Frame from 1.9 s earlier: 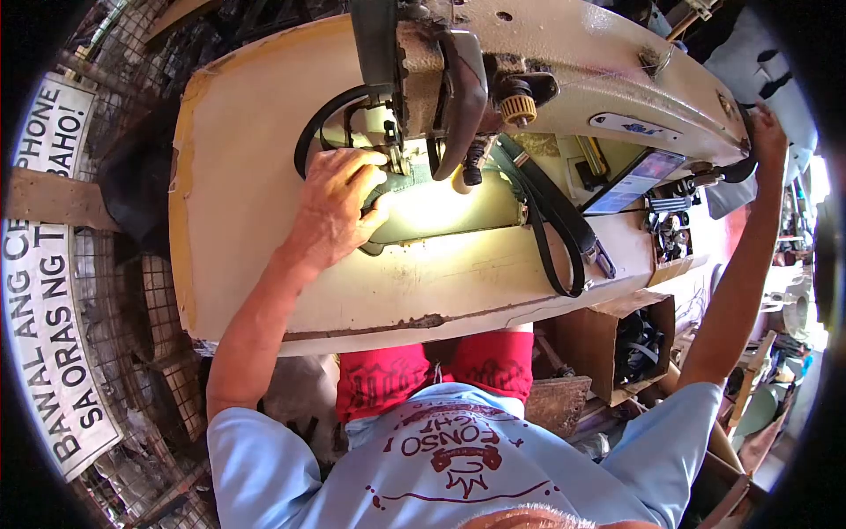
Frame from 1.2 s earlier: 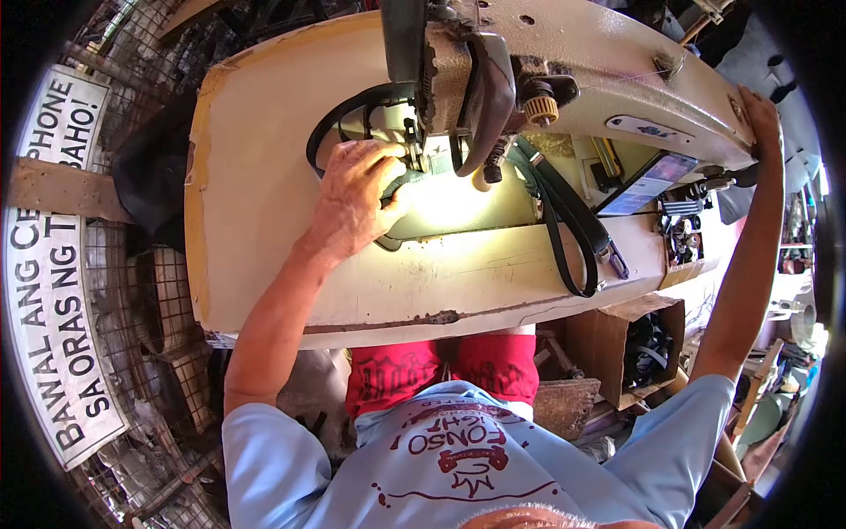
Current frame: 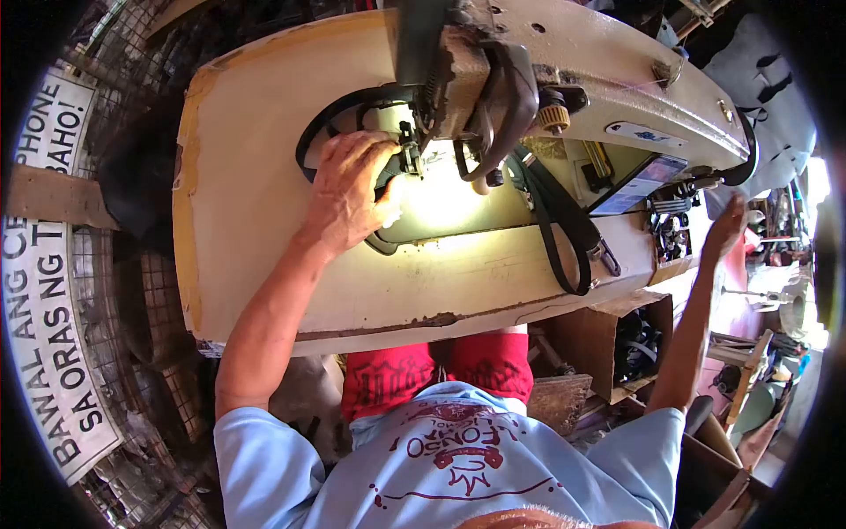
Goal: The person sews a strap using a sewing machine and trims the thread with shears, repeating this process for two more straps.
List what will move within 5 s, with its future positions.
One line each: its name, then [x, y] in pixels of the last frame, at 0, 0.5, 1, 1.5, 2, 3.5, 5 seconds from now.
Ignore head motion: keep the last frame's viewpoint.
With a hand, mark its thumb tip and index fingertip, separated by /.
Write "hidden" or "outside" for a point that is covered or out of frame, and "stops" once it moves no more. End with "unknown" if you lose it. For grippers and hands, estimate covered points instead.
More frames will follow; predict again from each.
black suspender strap with metal clips: [383, 169] [317, 123] [295, 125] [272, 135] stops
black sewing machine handwheel: [748, 148] [743, 148] [742, 140] [738, 139] [732, 141] hidden hidden
left hand: [396, 179]/[396, 147] [321, 142]/[312, 122] [298, 161]/[293, 130] outside outside [341, 424]/[339, 415] [240, 316]/[236, 313]
right hand: [729, 195]/[732, 185] [735, 121]/[726, 93] [755, 143]/[754, 133] [754, 138]/[752, 128] [742, 136]/[747, 126] [734, 145]/[743, 126] [697, 144]/[703, 120]

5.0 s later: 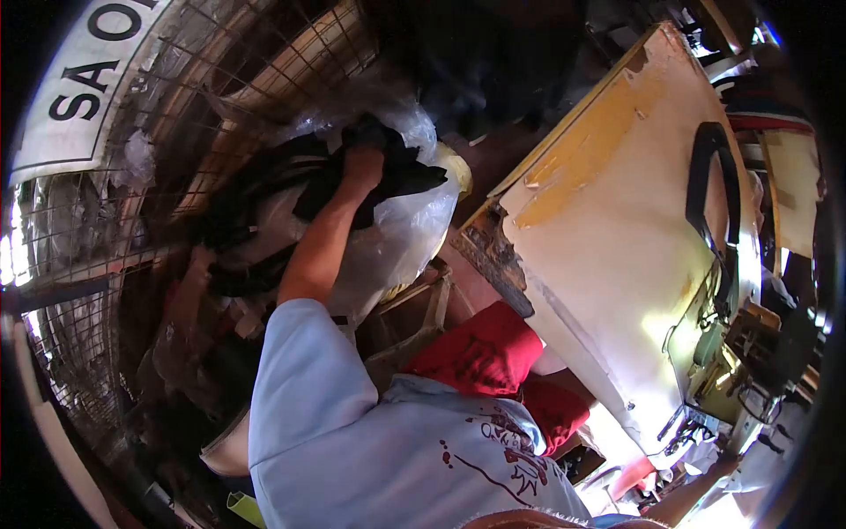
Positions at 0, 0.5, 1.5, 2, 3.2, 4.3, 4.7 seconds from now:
black suspender strap with metal clips: [368, 139] [322, 272] [720, 406] [694, 326] [701, 350] [699, 328] [699, 328]
black sewing machine handwheel: hidden hidden [742, 463] [742, 463] [742, 463] [734, 447] [733, 446]
left hand: [380, 163]/[378, 155] [332, 292]/[323, 253] [604, 439]/[625, 411] [739, 251]/[780, 234] [690, 339]/[707, 329] stops
right hand: [737, 431]/[748, 426] [724, 440]/[740, 433] [690, 466]/[693, 454] [690, 357]/[699, 350] [692, 389]/[707, 380] [745, 443]/[754, 436] [744, 442]/[751, 438]

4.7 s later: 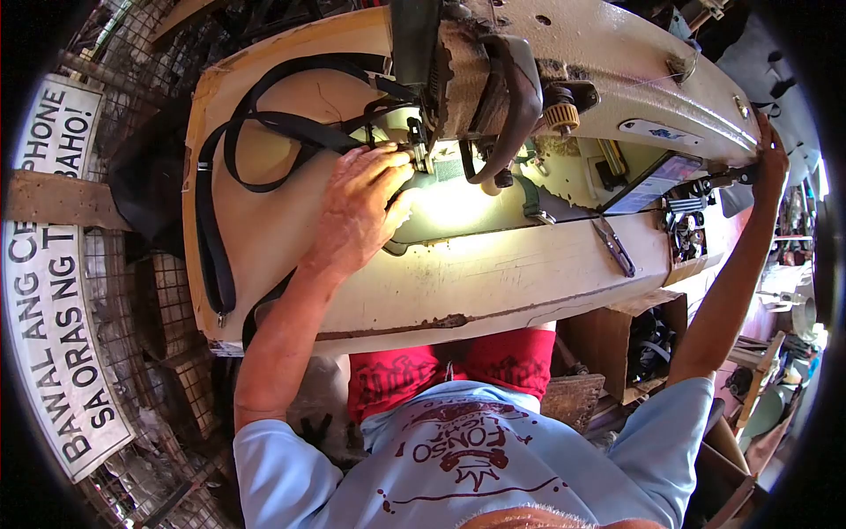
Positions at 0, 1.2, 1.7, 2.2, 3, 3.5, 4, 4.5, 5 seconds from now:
black suspender strap with metal clips: [403, 185] [399, 181] [399, 178] [399, 178] [400, 176] [420, 197] [427, 199] [429, 190] [432, 189]
left hand: [408, 198]/[411, 171] [410, 185]/[407, 159] [407, 183]/[408, 155] [408, 180]/[408, 156] [409, 177]/[411, 160] [403, 216]/[407, 196] [407, 211]/[413, 187] [408, 197]/[409, 182] [412, 192]/[403, 185]
right hand: [761, 127]/[762, 112] [748, 106]/[746, 91] [746, 94]/[744, 90] [762, 123]/[756, 113] [752, 112]/[752, 104] [765, 96]/[769, 92] [747, 84]/[749, 86] [748, 90]/[748, 93] [751, 100]/[747, 87]

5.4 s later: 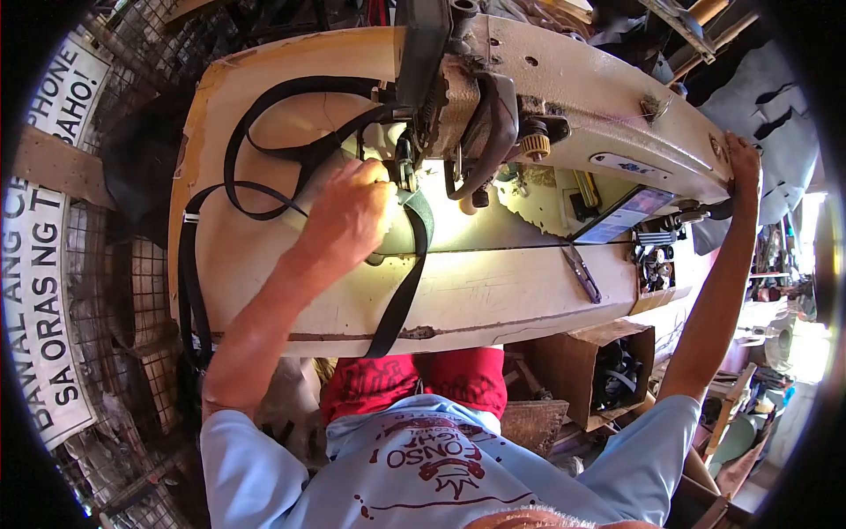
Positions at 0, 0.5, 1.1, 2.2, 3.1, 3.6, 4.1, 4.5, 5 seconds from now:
left hand: [384, 206]/[386, 194] [382, 194]/[387, 181] [387, 194]/[391, 184] [394, 197]/[389, 177] [388, 196]/[389, 186] [389, 194]/[392, 180] [389, 188]/[391, 167] stops
right hand: [728, 130]/[729, 136] [728, 143]/[721, 119] [730, 178]/[736, 150] [742, 130]/[744, 126] [729, 151]/[727, 125] [728, 152]/[727, 130] [730, 152]/[730, 133] [732, 152]/[732, 135] [732, 198]/[735, 189]

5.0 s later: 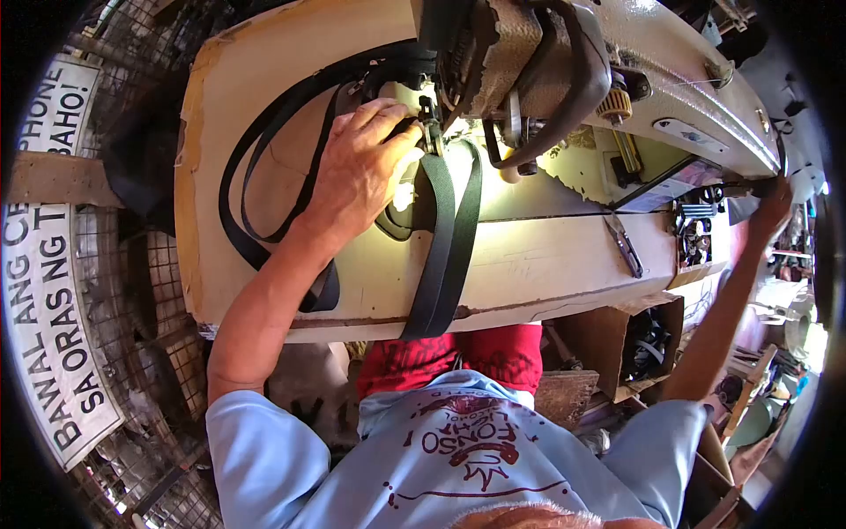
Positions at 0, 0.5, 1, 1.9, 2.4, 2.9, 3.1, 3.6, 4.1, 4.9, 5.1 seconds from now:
black suspender strap with metal clips: [442, 175] [444, 172] [445, 174] [500, 162] [482, 180] [509, 191] [501, 187] stops
black sewing machine handwheel: [779, 156] [772, 159] [782, 172] [782, 172] [782, 172] [782, 172] [782, 172] [782, 172] [772, 160] [760, 150] [758, 149]
left hand: [410, 157]/[416, 130] [410, 159]/[415, 132] [394, 146]/[409, 128] [413, 197]/[410, 166] [409, 191]/[410, 167] [412, 183]/[408, 167] [410, 187]/[407, 164] [408, 183]/[409, 161] [406, 179]/[408, 159] [397, 177]/[400, 171] [401, 177]/[403, 169]
right hand: [768, 174]/[771, 165] [775, 157]/[778, 132] [574, 360]/[581, 333] [565, 155]/[556, 147] [523, 83]/[528, 67] [545, 156]/[563, 115] [525, 92]/[526, 65] [570, 138]/[581, 101] [772, 96]/[770, 79] [754, 94]/[749, 78] [752, 91]/[747, 77]

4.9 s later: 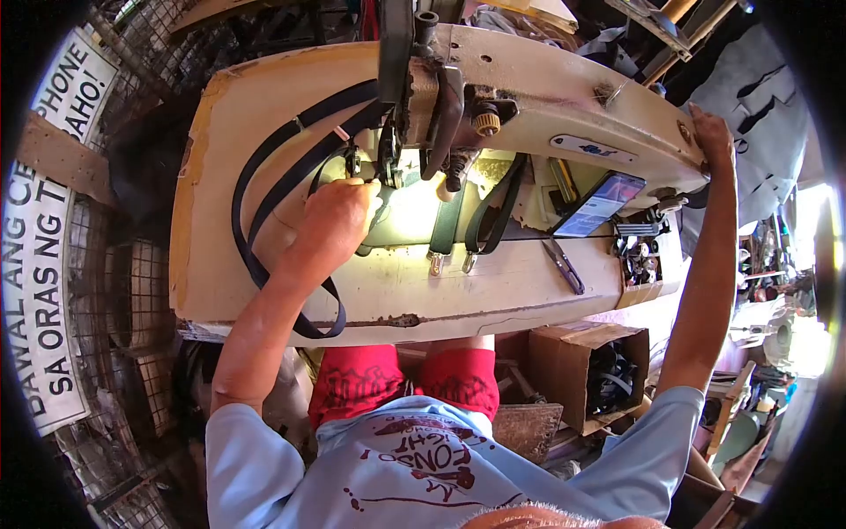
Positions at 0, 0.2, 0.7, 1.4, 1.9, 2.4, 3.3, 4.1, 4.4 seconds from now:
black suspender strap with metal clips: [447, 209] [445, 210] [442, 210] [443, 213] [444, 217] [420, 219] stops
left hand: [363, 203]/[366, 198] [366, 203]/[369, 197] [366, 205]/[367, 203] [370, 202]/[369, 203] [375, 199]/[378, 162] [387, 205]/[377, 166] [393, 206]/[380, 184] [385, 197]/[379, 164] [387, 198]/[379, 165]
right hand: [694, 117]/[690, 104] [693, 115]/[689, 104] [692, 113]/[691, 103] [705, 201]/[710, 190] [720, 178]/[720, 172] [701, 114]/[702, 110] [703, 116]/[704, 117] stops

